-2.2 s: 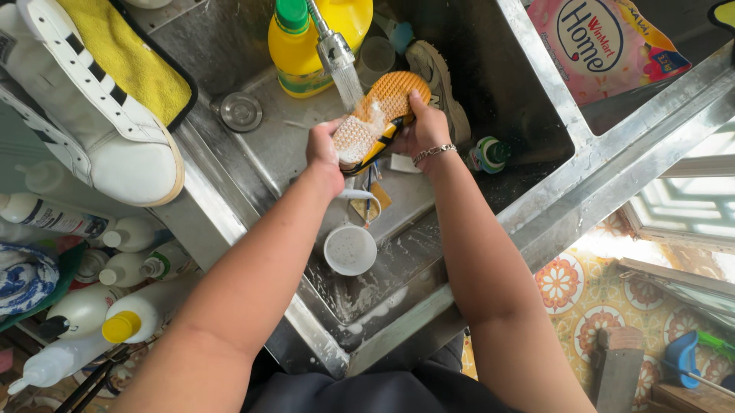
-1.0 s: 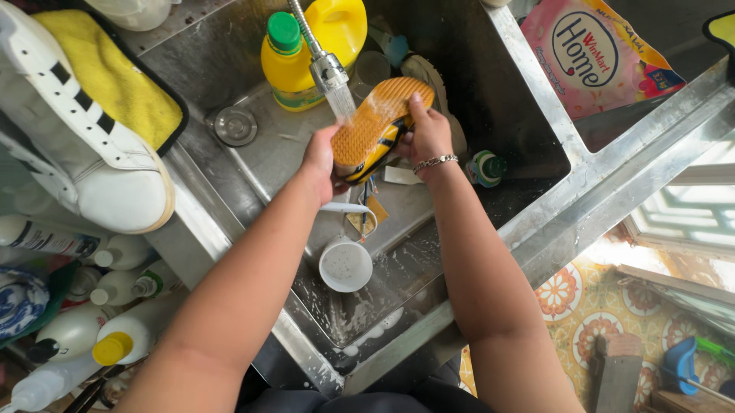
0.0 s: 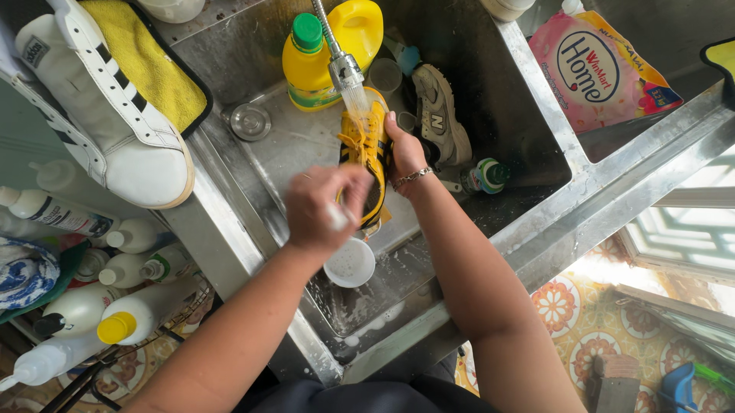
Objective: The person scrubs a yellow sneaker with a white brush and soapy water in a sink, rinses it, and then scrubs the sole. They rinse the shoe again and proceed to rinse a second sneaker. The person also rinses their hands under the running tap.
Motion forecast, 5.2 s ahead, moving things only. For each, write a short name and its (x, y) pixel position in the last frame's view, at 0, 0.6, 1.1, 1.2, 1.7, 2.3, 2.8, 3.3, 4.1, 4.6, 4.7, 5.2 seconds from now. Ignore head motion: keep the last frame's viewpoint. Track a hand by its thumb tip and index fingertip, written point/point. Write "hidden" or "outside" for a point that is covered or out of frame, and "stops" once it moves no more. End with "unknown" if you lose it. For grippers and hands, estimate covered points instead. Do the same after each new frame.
yellow sneaker with black stripes: (364, 155) (366, 174) (366, 161) (367, 157) (397, 121) (413, 106) (408, 121) (395, 132) (400, 148) (418, 112) (408, 134) (382, 173)
left hand: (363, 180)/(361, 177) (360, 107)/(369, 113) (369, 105)/(370, 102) (369, 109)/(372, 106) (352, 131)/(363, 121) (357, 141)/(372, 122) (373, 145)/(373, 136) (348, 152)/(358, 134) (387, 116)/(398, 100) (378, 120)/(393, 107) (365, 119)/(372, 107) (346, 99)/(359, 101)
right hand: (391, 112)/(362, 124) (390, 123)/(360, 137) (370, 130)/(367, 138) (378, 123)/(371, 134) (419, 99)/(404, 103) (435, 94)/(439, 94) (434, 99)/(426, 106) (417, 108)/(402, 122) (401, 147)/(428, 137) (413, 115)/(440, 102) (409, 113)/(424, 114) (374, 144)/(370, 153)

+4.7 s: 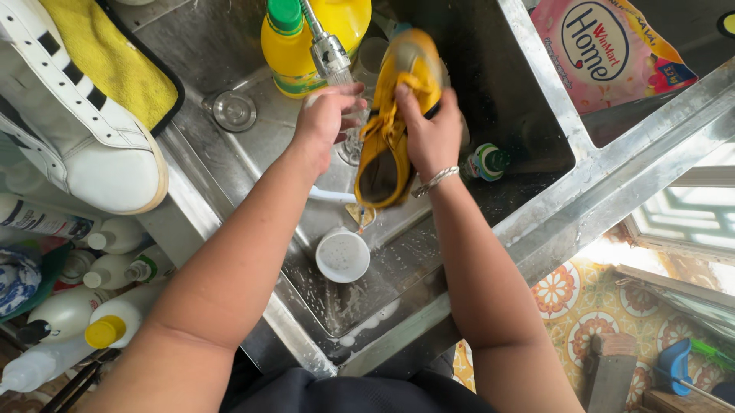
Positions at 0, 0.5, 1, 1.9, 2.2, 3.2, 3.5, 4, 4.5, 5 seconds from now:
yellow sneaker with black stripes: (399, 117) (372, 160) (372, 162) (419, 100) (544, 211) hidden hidden hidden hidden hidden
grey New Balance sneaker: (436, 93) (436, 93) (436, 93) (436, 93) (436, 93) (450, 95) (450, 96) (322, 137) (335, 136) (330, 194)
white shoelace: hidden hidden hidden hidden hidden (378, 114) (378, 114) (378, 114) (379, 113) (398, 119)
left hand: (351, 101)/(360, 87) (330, 79)/(345, 81) (341, 94)/(347, 90) (372, 116)/(384, 118) (379, 128)/(381, 130) (430, 122)/(419, 118) (438, 107)/(427, 99) (318, 160)/(308, 148) (341, 138)/(325, 136) (384, 128)/(378, 115)
right hand: (399, 93)/(416, 93) (362, 129)/(360, 138) (359, 134)/(361, 146) (421, 111)/(447, 96) (551, 230)/(577, 234) (506, 259)/(508, 254) (566, 272)/(578, 264) (405, 145)/(408, 127) (374, 133)/(374, 134) (424, 122)/(421, 112)

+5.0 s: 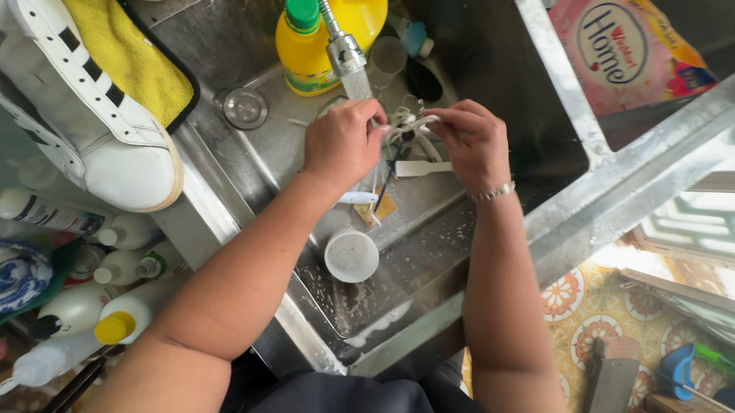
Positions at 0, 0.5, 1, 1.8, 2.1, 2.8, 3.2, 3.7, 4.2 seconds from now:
white shoelace: (404, 123) (486, 150) (415, 140) (524, 120) (413, 157) (328, 241) (348, 237) (402, 225) (414, 196)
left hand: (389, 132)/(383, 119) (423, 154)/(410, 147) (415, 121)/(412, 132) (406, 122)/(405, 139) (403, 140)/(413, 157) (369, 87)/(373, 116) (386, 94)/(388, 120) (426, 140)/(477, 174) (399, 153)/(442, 155)
right hand: (431, 127)/(427, 116) (576, 131)/(565, 121) (396, 158)/(399, 141) (495, 148)/(520, 96) (386, 179)/(388, 172) (354, 260)/(350, 256) (347, 259)/(348, 257) (412, 197)/(419, 199) (431, 162)/(454, 113)

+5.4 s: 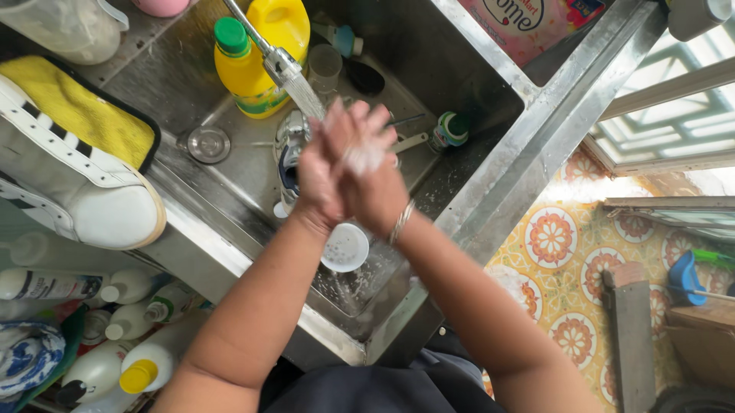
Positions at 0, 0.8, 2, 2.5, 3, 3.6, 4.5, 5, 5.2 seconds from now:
white shoelace: hidden hidden (348, 148) (331, 132) hidden hidden hidden hidden (318, 127)
left hand: (313, 120)/(363, 106) (316, 127)/(354, 102) (287, 132)/(322, 143) (280, 125)/(309, 113) (312, 116)/(323, 109) (390, 169)/(342, 170) (309, 101)/(317, 103) (313, 108)/(334, 107) (299, 116)/(311, 107)
right hand: (347, 170)/(332, 118) (323, 220)/(320, 163) (334, 147)/(336, 110) (351, 86)/(346, 122) (333, 87)/(318, 120) (307, 80)/(297, 93) (306, 115)/(315, 106) (331, 105)/(320, 114) (335, 82)/(333, 119)

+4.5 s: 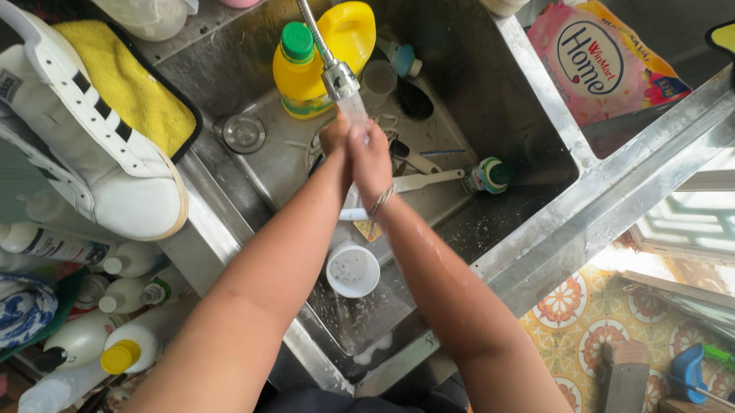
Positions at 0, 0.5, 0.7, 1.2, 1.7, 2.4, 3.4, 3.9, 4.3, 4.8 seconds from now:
grey New Balance sneaker: (319, 155) (319, 155) (319, 155) (319, 155) (340, 184) (430, 153) (396, 168) (373, 201) (366, 181) (366, 180)
white shoelace: hidden hidden (374, 150) (362, 168) (432, 185) (527, 235) (500, 190) (385, 140) (367, 138) (367, 138)
left hand: (359, 109)/(365, 112) (362, 119)/(383, 123) (346, 124)/(361, 118) (325, 155)/(310, 136) (329, 179)/(331, 124) (374, 161)/(409, 124) (375, 153)/(381, 149) (381, 157)/(379, 154) (370, 151)/(372, 146) (365, 181)/(366, 170)
right hand: (355, 127)/(365, 119) (381, 120)/(368, 126) (394, 102)/(382, 139) (389, 93)/(374, 129) (450, 100)/(412, 134) (555, 127)/(512, 169) (448, 134)/(462, 150) (357, 181)/(358, 174) (381, 199)/(363, 187) (366, 202)/(373, 193)

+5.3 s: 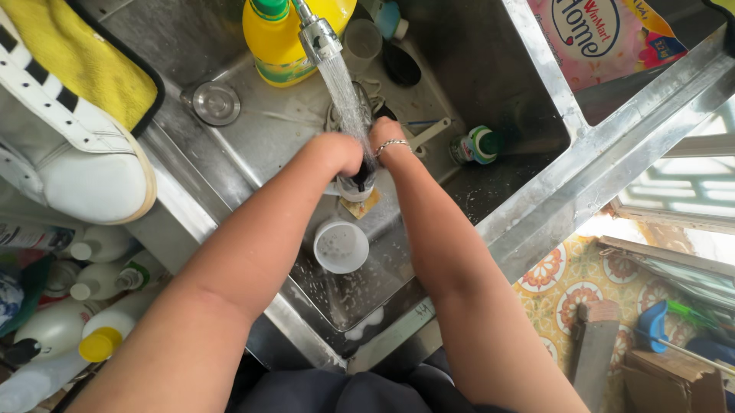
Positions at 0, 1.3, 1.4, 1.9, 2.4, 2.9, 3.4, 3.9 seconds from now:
grey New Balance sneaker: (355, 147) (365, 157) (367, 158) (373, 144) (421, 92) (408, 145) (492, 239) (580, 296)
left hand: (345, 170)/(348, 165) (363, 99)/(344, 97) (364, 88)/(342, 96) (369, 81)/(358, 75) (357, 100)/(382, 118) (379, 95)/(405, 97) (416, 143)/(389, 148) (472, 326)/(493, 244)
right hand: (363, 139)/(375, 146) (351, 153)/(350, 149) (350, 154)/(348, 142) (360, 143)/(362, 124) (408, 85)/(443, 68) (420, 125)/(437, 126) (498, 290)/(468, 249) (543, 322)/(541, 310)

